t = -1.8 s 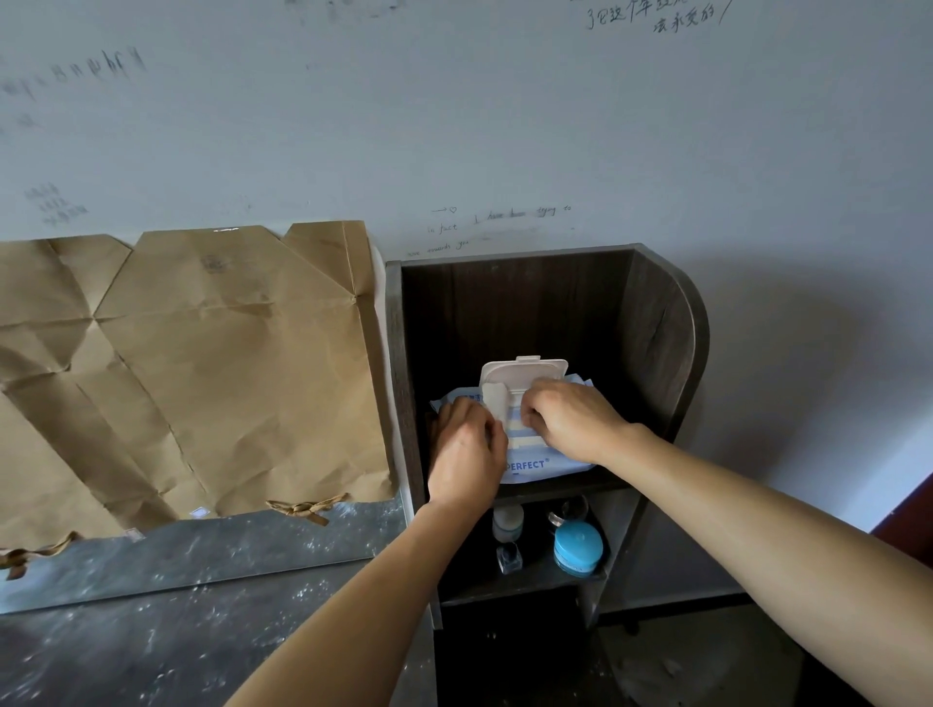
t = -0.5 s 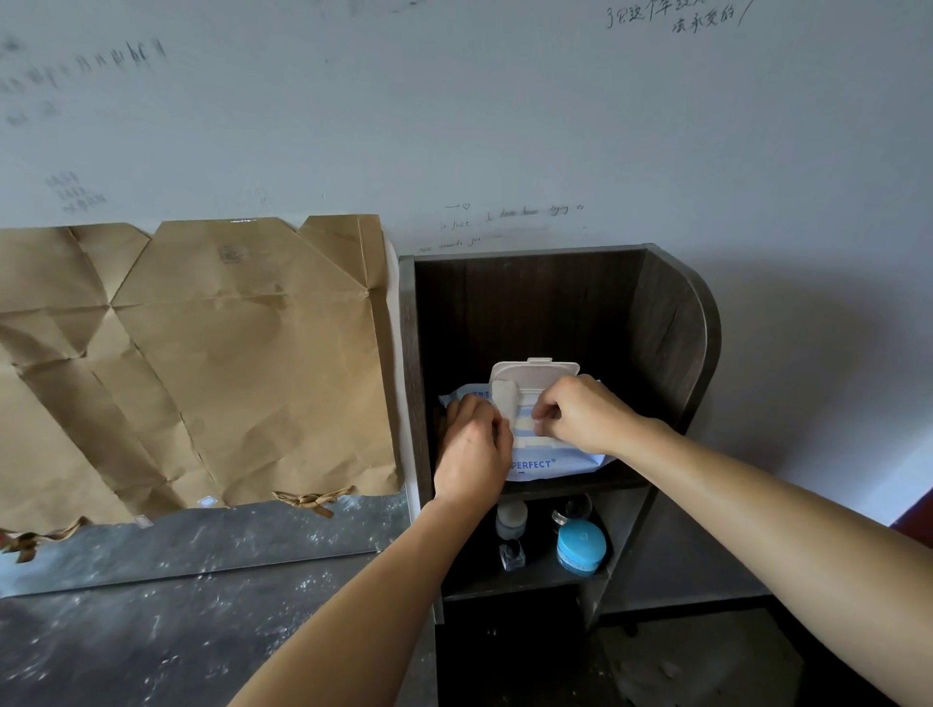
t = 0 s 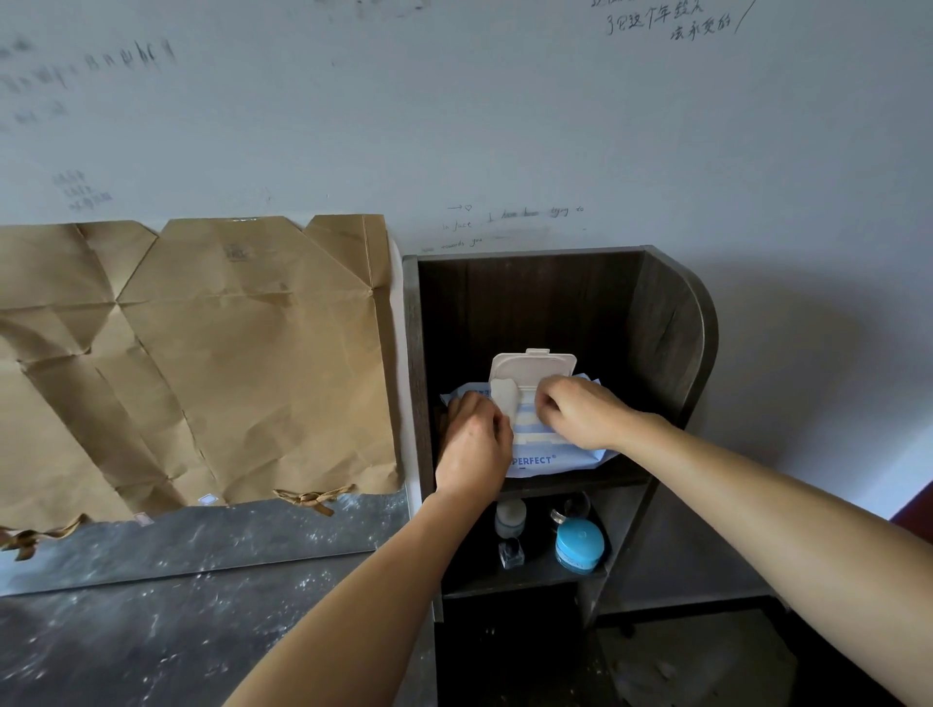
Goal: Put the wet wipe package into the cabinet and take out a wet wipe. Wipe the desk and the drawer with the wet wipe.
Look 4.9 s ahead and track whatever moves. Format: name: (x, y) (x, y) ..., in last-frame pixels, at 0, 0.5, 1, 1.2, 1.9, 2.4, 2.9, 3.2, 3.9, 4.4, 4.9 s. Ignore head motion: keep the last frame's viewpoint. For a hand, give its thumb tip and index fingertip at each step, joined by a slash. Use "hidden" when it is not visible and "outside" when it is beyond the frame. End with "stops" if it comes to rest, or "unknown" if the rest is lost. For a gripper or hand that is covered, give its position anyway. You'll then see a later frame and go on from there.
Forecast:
white wet wipe: hidden hidden (532, 400) (534, 406) (581, 315) (617, 412) (619, 479) (609, 466) (516, 559) outside outside
left hand: (498, 417)/(492, 426) (496, 414)/(492, 425) (493, 412)/(489, 423) (494, 413)/(490, 423) (494, 409)/(490, 422) (544, 425)/(549, 409) (519, 391)/(525, 361) (523, 451)/(531, 437) (466, 556)/(475, 579) outside outside
right hand: (543, 407)/(547, 419) (533, 404)/(535, 414) (533, 382)/(531, 378) (535, 413)/(527, 387) (629, 287)/(618, 296) (625, 362)/(620, 369) (604, 435)/(598, 420) (605, 432)/(587, 397) (512, 520)/(497, 499) outside outside

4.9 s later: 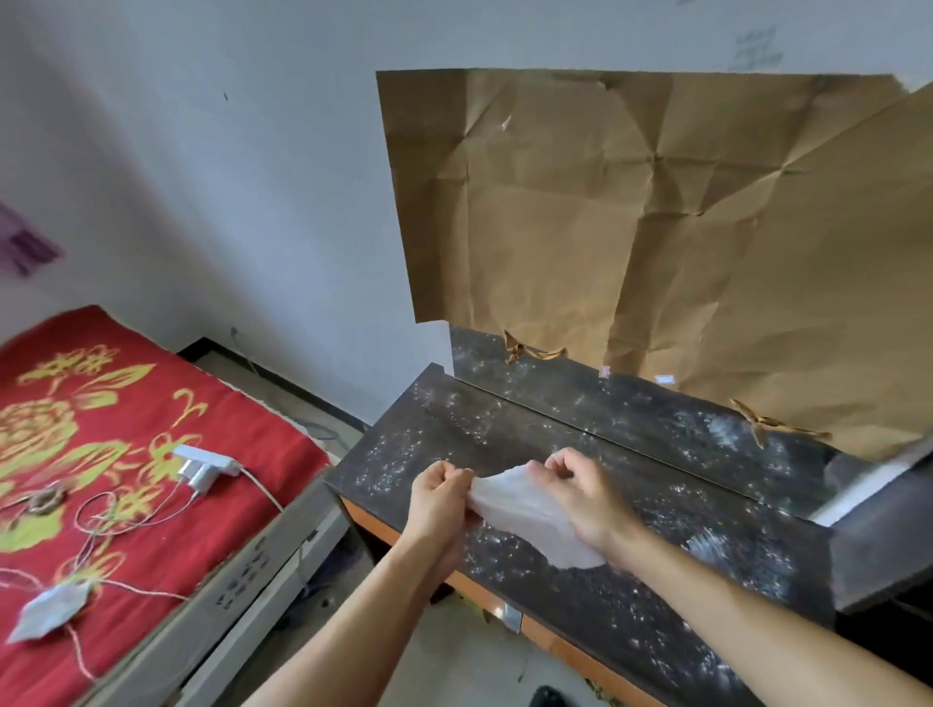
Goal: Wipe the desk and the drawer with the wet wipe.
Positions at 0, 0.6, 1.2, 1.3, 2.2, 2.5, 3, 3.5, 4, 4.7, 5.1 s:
white wet wipe: (528, 513) (465, 416) (410, 399) (411, 384) (439, 406) (427, 407) (423, 413) (405, 385) (403, 394) (395, 399) (375, 415)
left hand: (470, 479)/(459, 485) (430, 393)/(438, 418) (389, 386)/(379, 393) (379, 379)/(377, 393) (405, 400)/(401, 402) (377, 406)/(373, 407) (347, 444)/(346, 451) (341, 448)/(342, 462) stops
right hand: (522, 469)/(542, 482) (464, 402)/(460, 411) (432, 387)/(426, 394) (449, 385)/(447, 388) (486, 371)/(487, 381) (417, 401)/(425, 406) (431, 413)/(427, 414) (408, 386)/(412, 388) (411, 401)/(411, 396) (404, 409)/(400, 406) (388, 423)/(376, 419)

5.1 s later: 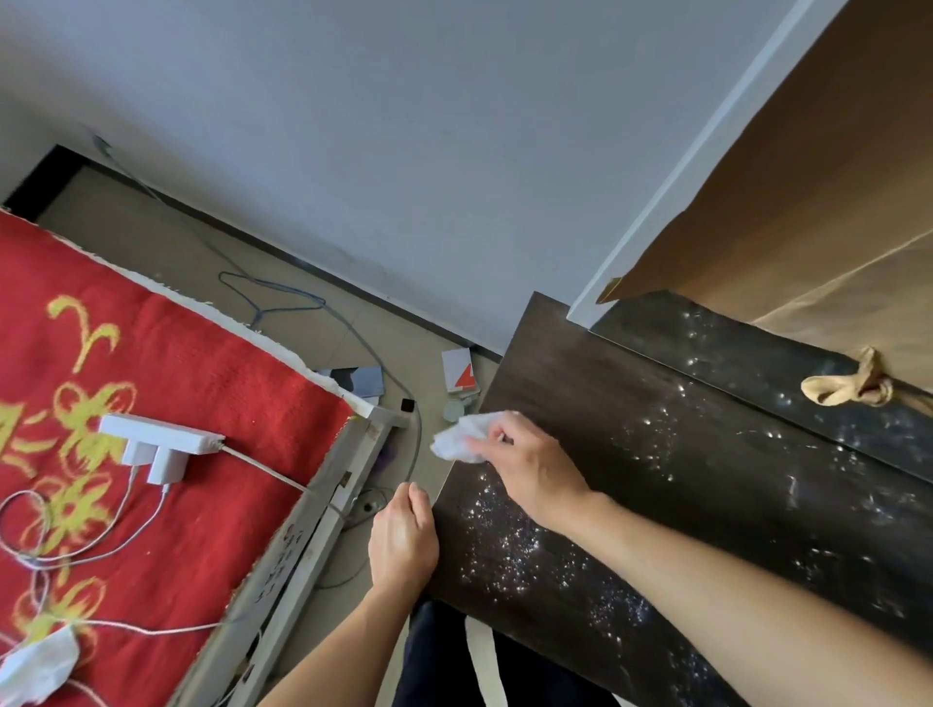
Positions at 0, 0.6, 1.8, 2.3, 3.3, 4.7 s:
white wet wipe: (466, 437) (560, 467) (535, 527) (506, 459) (481, 592) (662, 496)
left hand: (410, 489)/(421, 514) (452, 438)/(448, 463) (511, 377)/(488, 392) (511, 376)/(490, 392) (483, 412)/(474, 408) (490, 414)/(477, 432)
right hand: (495, 455)/(470, 448) (570, 490)/(558, 473) (533, 551)/(531, 521) (511, 484)/(504, 464) (487, 625)/(480, 590) (664, 509)/(681, 490)

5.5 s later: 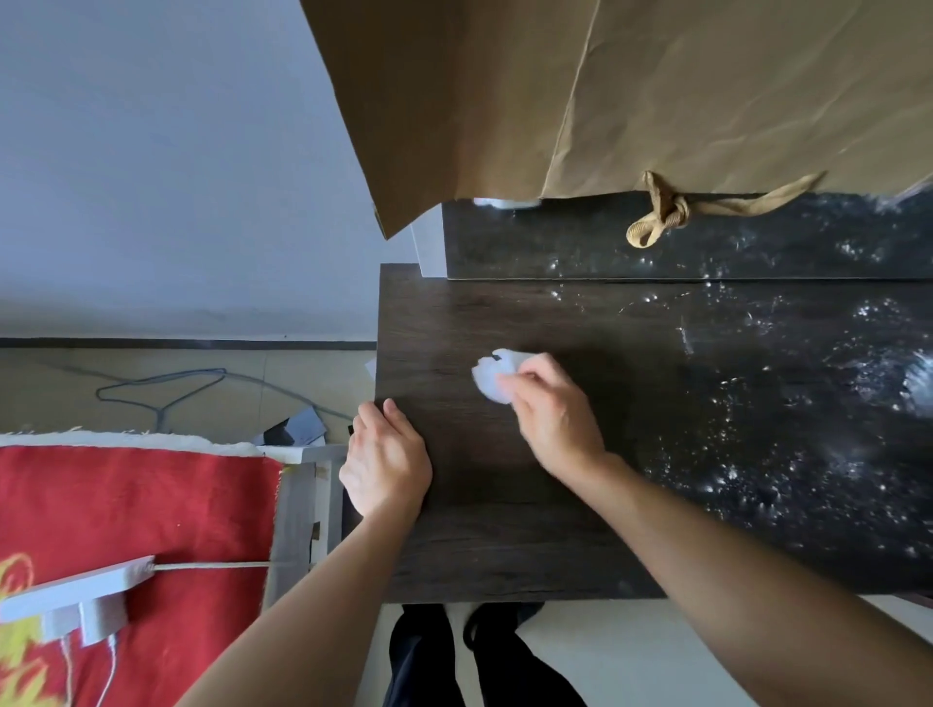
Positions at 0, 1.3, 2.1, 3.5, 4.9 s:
white wet wipe: (500, 375) (503, 429) (763, 564) (666, 381) (624, 293)
left hand: (383, 402)/(383, 426) (383, 401)/(382, 425) (484, 478)/(485, 435) (508, 463)/(497, 423) (506, 463)/(500, 418)
right hand: (510, 394)/(509, 391) (520, 444)/(494, 428) (752, 597)/(760, 568) (674, 428)/(661, 392) (624, 305)/(630, 289)

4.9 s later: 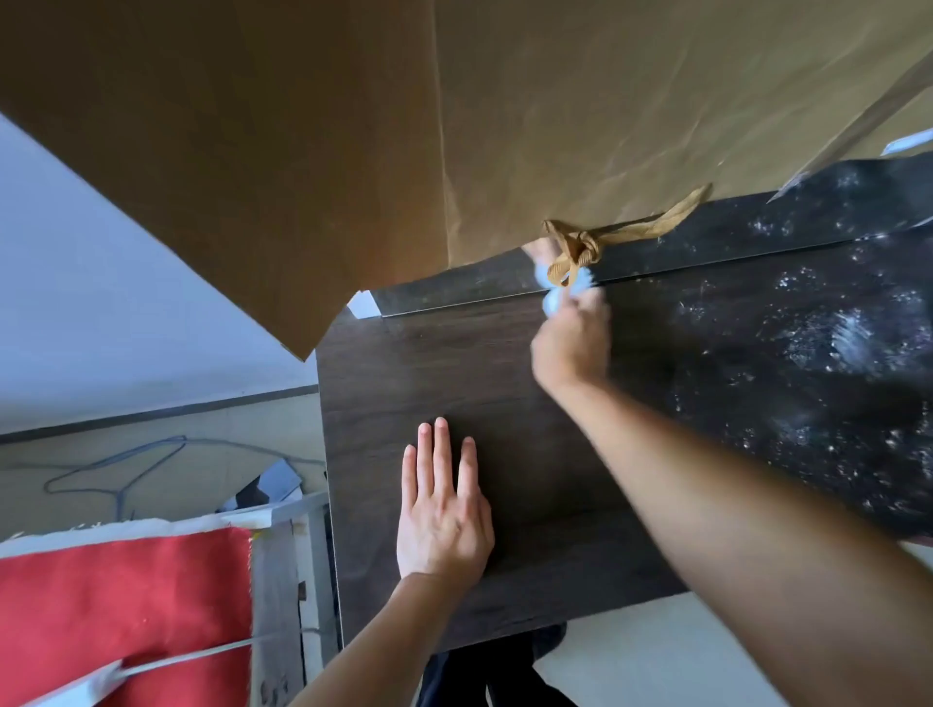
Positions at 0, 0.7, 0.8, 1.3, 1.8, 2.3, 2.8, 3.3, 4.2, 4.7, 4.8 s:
white wet wipe: (560, 302) (587, 299) (643, 287) (671, 349) (681, 367) (692, 385) (717, 403) (753, 419) (833, 494) (907, 500) (901, 500)
left hand: (470, 493)/(459, 447) (475, 486)/(462, 442) (474, 485)/(461, 439) (529, 505)/(489, 472) (543, 511)/(500, 477) (541, 513)/(501, 477) (544, 509)/(501, 477) (542, 512)/(501, 476) (535, 512)/(505, 476) (539, 514)/(513, 475) (554, 514)/(534, 470)
right hand: (561, 314)/(565, 297) (597, 322)/(584, 289) (657, 303)/(638, 281) (699, 367)/(670, 351) (697, 381)/(692, 381) (707, 397)/(698, 398) (736, 420)/(714, 407) (771, 444)/(753, 432) (829, 512)/(816, 494) (921, 535)/(897, 495) (902, 532)/(885, 517)

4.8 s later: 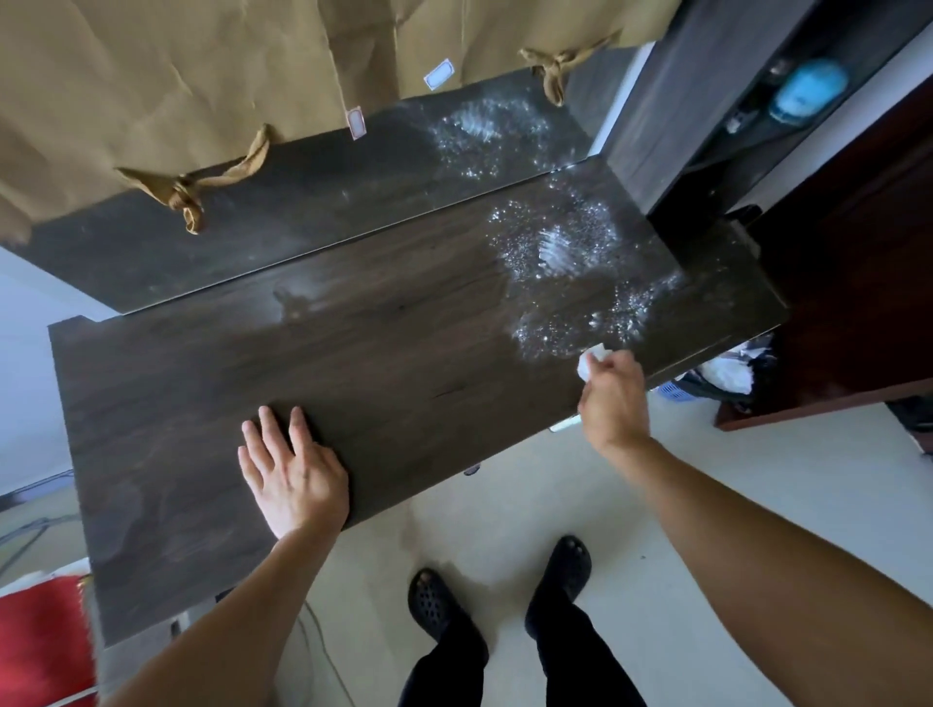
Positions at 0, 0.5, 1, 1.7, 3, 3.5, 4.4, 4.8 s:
white wet wipe: (593, 361) (551, 328) (505, 364) (496, 242) (414, 247) (512, 273) (493, 246) (507, 363)
left hand: (314, 451)/(292, 418) (405, 386)/(378, 369) (405, 379)/(373, 366) (406, 377)/(374, 366) (405, 379)/(374, 363) (406, 376)/(374, 364) (410, 377)/(379, 360) (404, 383)/(378, 364)
right hand: (597, 386)/(588, 380) (558, 350)/(544, 330) (518, 381)/(499, 370) (520, 260)/(492, 249) (434, 252)/(415, 251) (535, 282)/(512, 278) (515, 268)/(490, 250) (536, 381)/(504, 369)

